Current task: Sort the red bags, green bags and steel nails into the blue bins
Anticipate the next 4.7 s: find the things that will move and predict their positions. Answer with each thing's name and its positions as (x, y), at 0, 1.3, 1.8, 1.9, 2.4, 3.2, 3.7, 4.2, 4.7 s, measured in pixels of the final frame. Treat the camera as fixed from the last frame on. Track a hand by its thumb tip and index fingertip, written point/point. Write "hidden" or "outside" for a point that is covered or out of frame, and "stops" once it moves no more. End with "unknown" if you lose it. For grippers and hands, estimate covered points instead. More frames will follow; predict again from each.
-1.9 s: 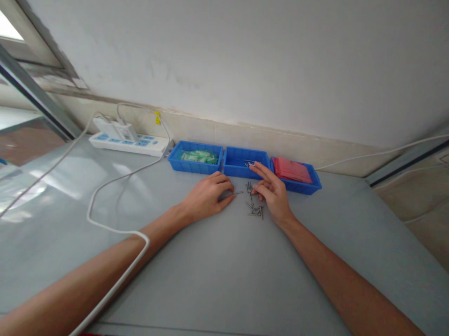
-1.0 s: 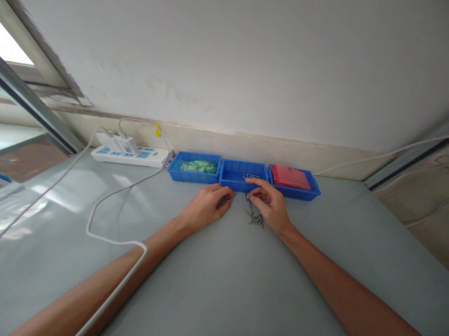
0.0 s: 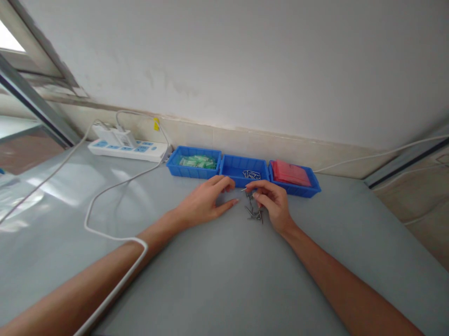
steel nail: hidden (238, 192) (229, 205) (230, 206) (232, 207) (257, 177) hidden hidden hidden
left hand: (235, 202)/(233, 194) (241, 188)/(228, 186) (242, 184)/(232, 189) (240, 182)/(231, 189) (242, 184)/(234, 191) (236, 185)/(233, 194) (238, 200)/(243, 193) (246, 218)/(253, 210) (246, 206)/(248, 201)
right hand: (254, 195)/(247, 190) (248, 204)/(236, 195) (235, 207)/(234, 207) (234, 209)/(233, 209) (236, 207)/(234, 210) (260, 178)/(259, 180) (266, 188)/(262, 192) (266, 203)/(253, 196) (254, 198)/(254, 190)

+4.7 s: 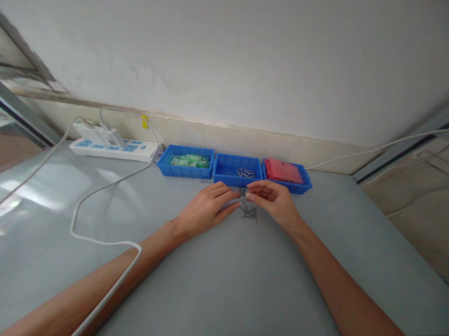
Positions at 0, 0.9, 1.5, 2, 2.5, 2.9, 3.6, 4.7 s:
steel nail: (206, 182) (206, 182) (206, 182) (206, 182) hidden hidden (218, 193) hidden
left hand: (239, 205)/(241, 200) (238, 211)/(243, 208) (233, 201)/(234, 202) (233, 199)/(231, 199) (221, 195)/(217, 194) (199, 187)/(196, 188) (220, 197)/(224, 199) (222, 196)/(223, 193)
right hand: (247, 197)/(247, 189) (257, 190)/(256, 168) (256, 192)/(251, 183) (246, 203)/(239, 197) (254, 191)/(249, 175) (252, 193)/(250, 175) (245, 201)/(239, 193) (247, 193)/(242, 193)

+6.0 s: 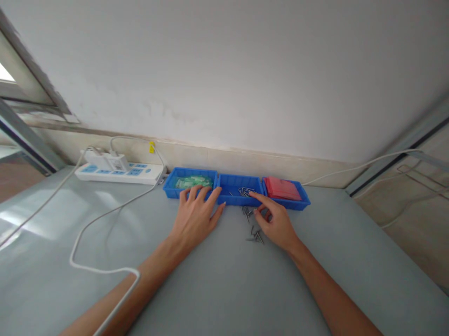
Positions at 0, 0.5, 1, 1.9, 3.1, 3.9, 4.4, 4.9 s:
left hand: (222, 204)/(220, 190) (222, 205)/(222, 192) (236, 223)/(240, 215) (251, 217)/(255, 213) (245, 229)/(247, 221) (238, 220)/(241, 218) (238, 223)/(238, 222) (238, 220)/(237, 222)
right hand: (257, 212)/(249, 194) (259, 211)/(249, 202) (264, 213)/(254, 211) (263, 208)/(255, 203) (254, 207)/(250, 203) (252, 220)/(245, 218) (257, 193)/(259, 193) (252, 201)/(249, 197)

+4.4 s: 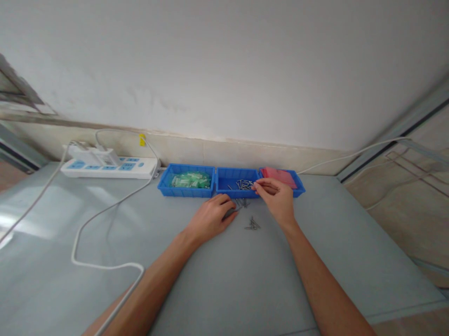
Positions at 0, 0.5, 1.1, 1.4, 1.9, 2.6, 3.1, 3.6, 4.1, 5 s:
left hand: (236, 212)/(236, 211) (236, 210)/(235, 212) (243, 204)/(241, 205) (242, 202)/(240, 203) (237, 212)/(242, 207) (233, 208)/(235, 209) (230, 205)/(235, 206) (238, 206)/(236, 210) (241, 213)/(246, 206) (236, 206)/(243, 202)
right hand: (254, 185)/(256, 184) (250, 192)/(247, 189) (244, 203)/(243, 201) (245, 204)/(243, 201) (249, 192)/(246, 179) (249, 193)/(246, 185) (247, 199)/(244, 197) (243, 206)/(241, 204) (251, 193)/(248, 180) (251, 194)/(248, 185)

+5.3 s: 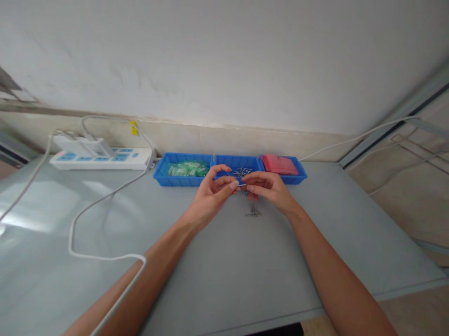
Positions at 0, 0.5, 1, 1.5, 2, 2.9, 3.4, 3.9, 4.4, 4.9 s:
steel nail: (242, 185) (240, 186) (250, 171) hidden hidden hidden hidden hidden hidden hidden
steel nail: hidden hidden hidden hidden hidden (238, 186) (255, 164) hidden hidden hidden
left hand: (240, 185)/(230, 171) (238, 185)/(230, 167) (239, 191)/(241, 188) (238, 201)/(243, 195) (233, 198)/(238, 198) (236, 180)/(229, 177) (246, 204)/(252, 196) (240, 201)/(241, 204) (236, 198)/(239, 190) (239, 195)/(238, 198)
right hand: (247, 189)/(243, 183) (248, 187)/(244, 185) (256, 174)/(252, 170) (251, 176)/(248, 174) (251, 178)/(247, 176) (239, 192)/(242, 198) (255, 168)/(253, 175) (254, 169)/(253, 175) (251, 173)/(250, 179) (243, 188)/(241, 188)

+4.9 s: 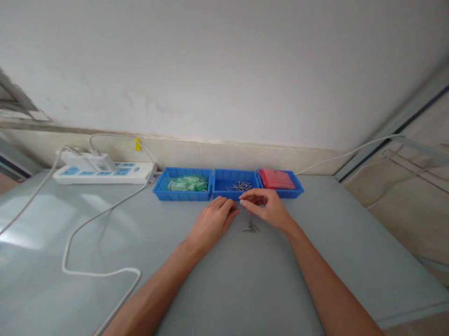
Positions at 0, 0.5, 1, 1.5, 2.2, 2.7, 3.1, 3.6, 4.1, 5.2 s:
steel nail: hidden hidden (256, 202) (254, 197) (252, 188) hidden hidden hidden hidden hidden
left hand: (238, 210)/(236, 212) (239, 210)/(236, 210) (248, 227)/(244, 219) (245, 224)/(248, 220) (239, 218)/(242, 220) (238, 213)/(242, 214) (237, 208)/(239, 207) (237, 210)/(239, 203) (237, 214)/(239, 212) (237, 217)/(239, 219)
right hand: (241, 203)/(239, 202) (240, 207)/(238, 204) (257, 183)/(256, 179) (256, 205)/(250, 203) (254, 195)/(255, 192) (256, 186)/(252, 184) (243, 204)/(240, 203) (248, 204)/(243, 202) (253, 197)/(246, 190) (254, 193)/(250, 187)

